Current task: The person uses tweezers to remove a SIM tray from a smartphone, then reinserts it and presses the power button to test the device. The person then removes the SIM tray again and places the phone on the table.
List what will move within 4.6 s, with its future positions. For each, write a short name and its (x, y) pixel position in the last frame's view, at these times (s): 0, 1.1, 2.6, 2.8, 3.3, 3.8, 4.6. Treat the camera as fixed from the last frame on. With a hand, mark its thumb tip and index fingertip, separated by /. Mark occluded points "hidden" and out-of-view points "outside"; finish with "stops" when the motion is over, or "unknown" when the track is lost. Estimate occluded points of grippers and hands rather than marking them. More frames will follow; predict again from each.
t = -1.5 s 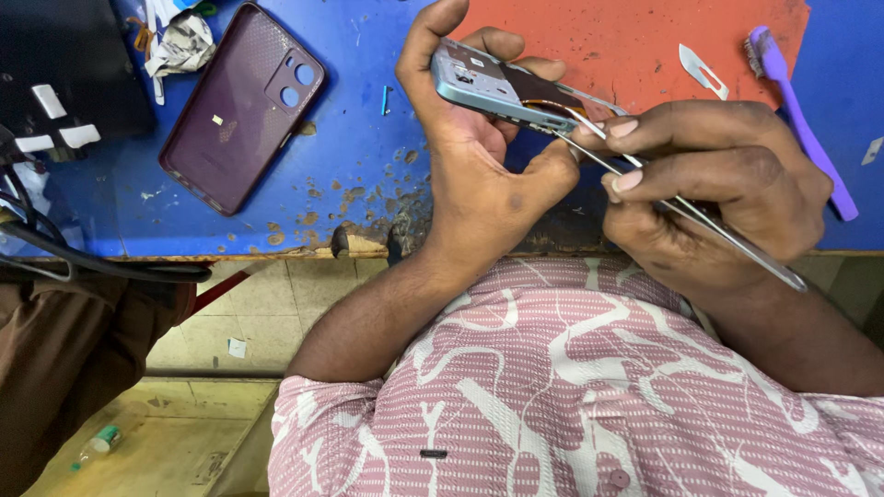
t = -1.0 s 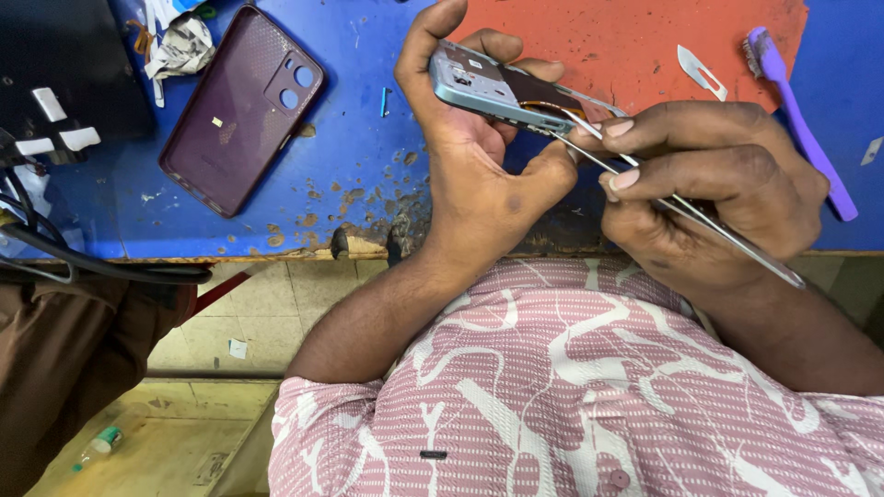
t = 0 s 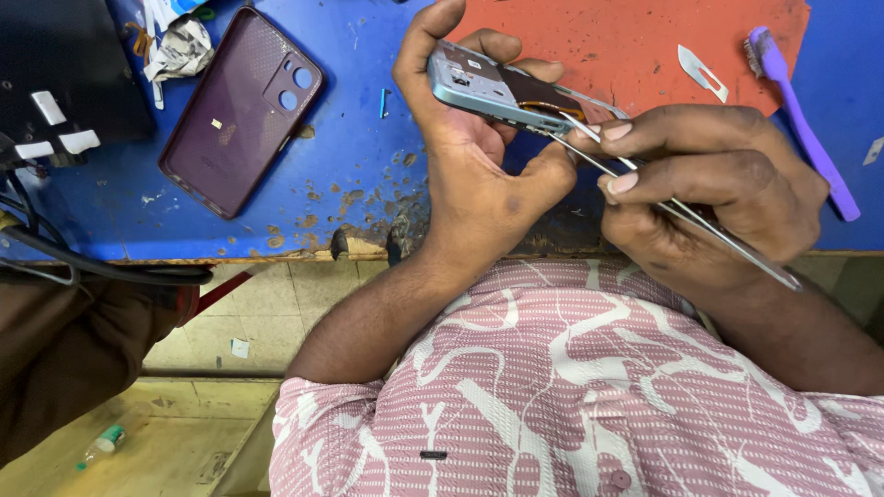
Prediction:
right hand: (609, 167)/(637, 169) (593, 178)/(636, 170) (600, 169)/(638, 166) (591, 183)/(638, 167) (604, 167)/(638, 166) (607, 164)/(638, 163) (609, 162)/(640, 160)

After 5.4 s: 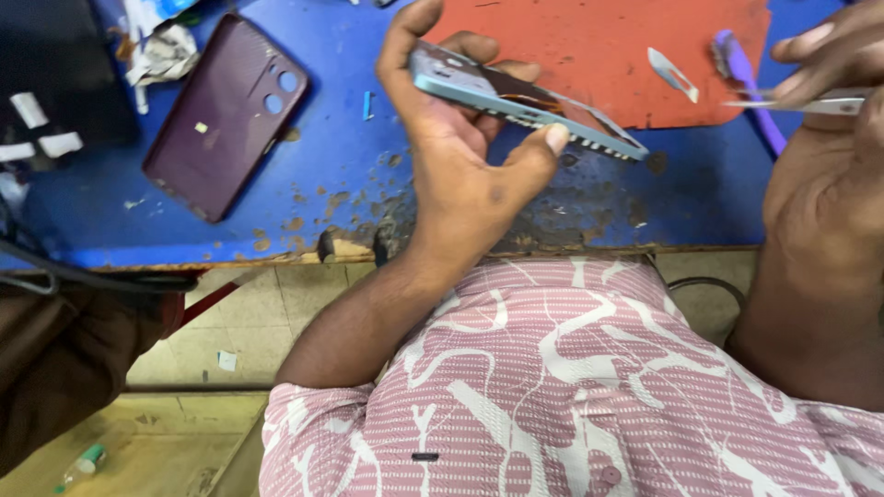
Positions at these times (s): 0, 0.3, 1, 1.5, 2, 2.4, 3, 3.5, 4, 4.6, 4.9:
metal tweezers: (822, 104) (697, 189) (619, 173) (609, 175) (657, 188) (840, 105) (755, 120) (750, 121) (811, 78) (706, 115) (700, 139)
right hand: (771, 79)/(801, 49) (637, 142)/(636, 106) (587, 117)/(626, 109) (567, 133)/(614, 130) (613, 147)/(655, 108) (835, 73)/(814, 80) (700, 115)/(705, 112) (691, 121)/(703, 116) (760, 88)/(799, 65) (617, 119)/(658, 110) (603, 130)/(644, 108)

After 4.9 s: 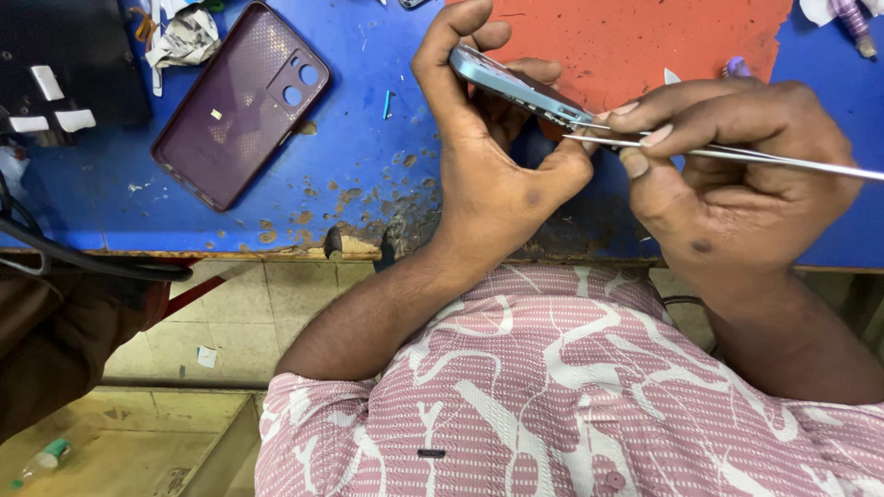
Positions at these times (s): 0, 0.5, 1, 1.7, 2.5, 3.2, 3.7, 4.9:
metal tweezers: (729, 153) (726, 133) (731, 136) (684, 187) (689, 192) (724, 173) (723, 164) (673, 212)
left hand: (588, 140)/(481, 33) (585, 134)/(473, 31) (578, 130)/(471, 27) (570, 134)/(469, 33) (576, 136)/(469, 35) (574, 134)/(471, 40) (576, 136)/(472, 36) (594, 144)/(466, 30)
right hand: (635, 139)/(678, 120) (637, 139)/(710, 110) (651, 146)/(696, 111) (594, 165)/(653, 148) (606, 167)/(658, 157) (626, 159)/(671, 139) (626, 160)/(656, 140) (582, 168)/(633, 153)

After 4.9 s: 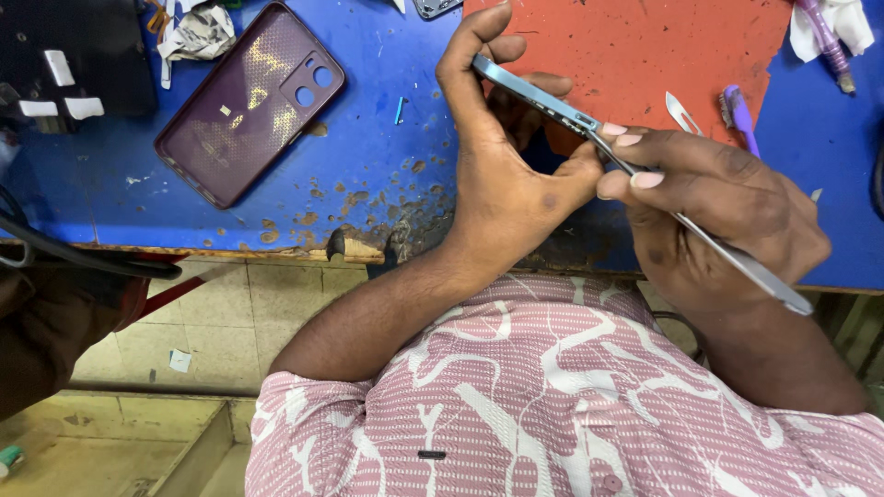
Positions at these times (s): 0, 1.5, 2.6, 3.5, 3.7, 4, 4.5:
metal tweezers: (695, 226) (736, 184) (735, 182) (736, 169) (734, 179) (725, 195) (697, 217)
right hand: (605, 181)/(659, 169) (638, 172)/(707, 145) (634, 170)/(703, 142) (646, 166)/(709, 137) (647, 160)/(714, 139) (630, 171)/(673, 157) (609, 182)/(665, 167)

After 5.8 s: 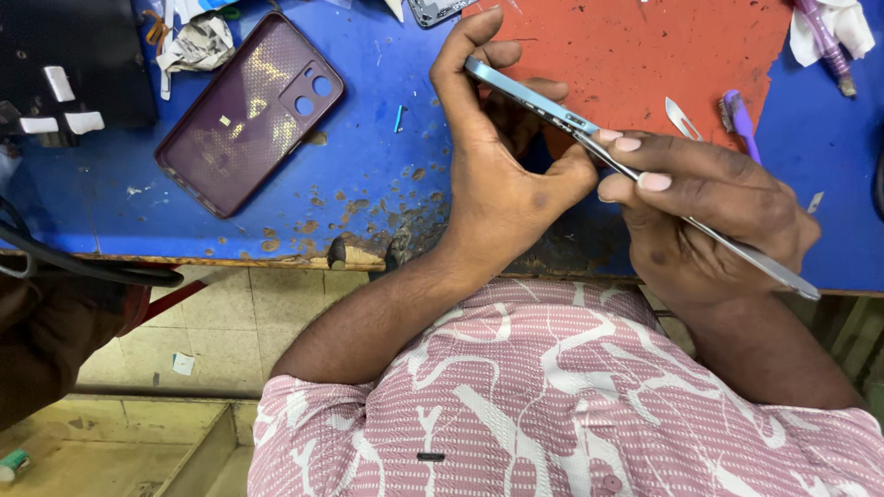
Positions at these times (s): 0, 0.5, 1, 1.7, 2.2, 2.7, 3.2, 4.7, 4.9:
light blue smartphone: (565, 119) (563, 119) (564, 120) (571, 122) (585, 122) (573, 118) (574, 106) (532, 123) (531, 123)
metal tweezers: (693, 221) (693, 218) (704, 207) (683, 158) (688, 144) (645, 192) (653, 171) (607, 177) (611, 170)
left hand: (596, 151)/(492, 40) (598, 151)/(491, 41) (596, 151)/(492, 42) (598, 153)/(494, 38) (610, 151)/(502, 41) (574, 128)/(499, 38) (551, 108)/(505, 31) (536, 132)/(528, 107) (538, 127)/(527, 106)
right hand: (605, 187)/(666, 169) (607, 186)/(662, 167) (614, 184)/(652, 163) (619, 137)/(630, 114) (611, 145)/(628, 120) (596, 148)/(610, 130) (610, 118)/(606, 104) (577, 123)/(566, 117) (576, 127)/(574, 122)

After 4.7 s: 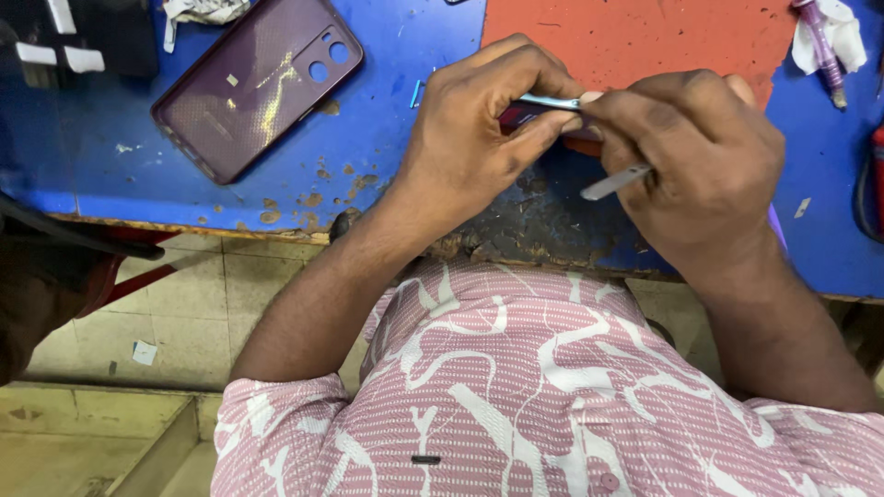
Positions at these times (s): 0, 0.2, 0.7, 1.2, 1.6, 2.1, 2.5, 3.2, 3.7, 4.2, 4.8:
light blue smartphone: (566, 110) (565, 110) (562, 111) (580, 118) (584, 116) (620, 101) (597, 74) (613, 90) (605, 113) (613, 108) (610, 149)
metal tweezers: (639, 171) (644, 165) (631, 165) (713, 151) (723, 157) (738, 184) (756, 141) (669, 138) (687, 127) (721, 171) (793, 153)
left hand: (568, 120)/(565, 94) (571, 116)/(564, 91) (567, 118)/(560, 94) (562, 120)/(553, 95) (567, 117)/(557, 95) (581, 110)/(527, 4) (626, 147)/(577, 48) (579, 102)/(597, 63) (565, 103)/(599, 81) (524, 87)/(623, 101) (534, 99)/(652, 169)
right hand: (611, 114)/(605, 106) (609, 118)/(612, 112) (601, 123)/(605, 117) (639, 139)/(660, 109) (639, 130)/(657, 109) (655, 137)/(689, 111) (660, 130)/(679, 120) (599, 143)/(630, 112) (641, 126)/(629, 115) (654, 171)/(676, 85) (707, 175)/(698, 177)

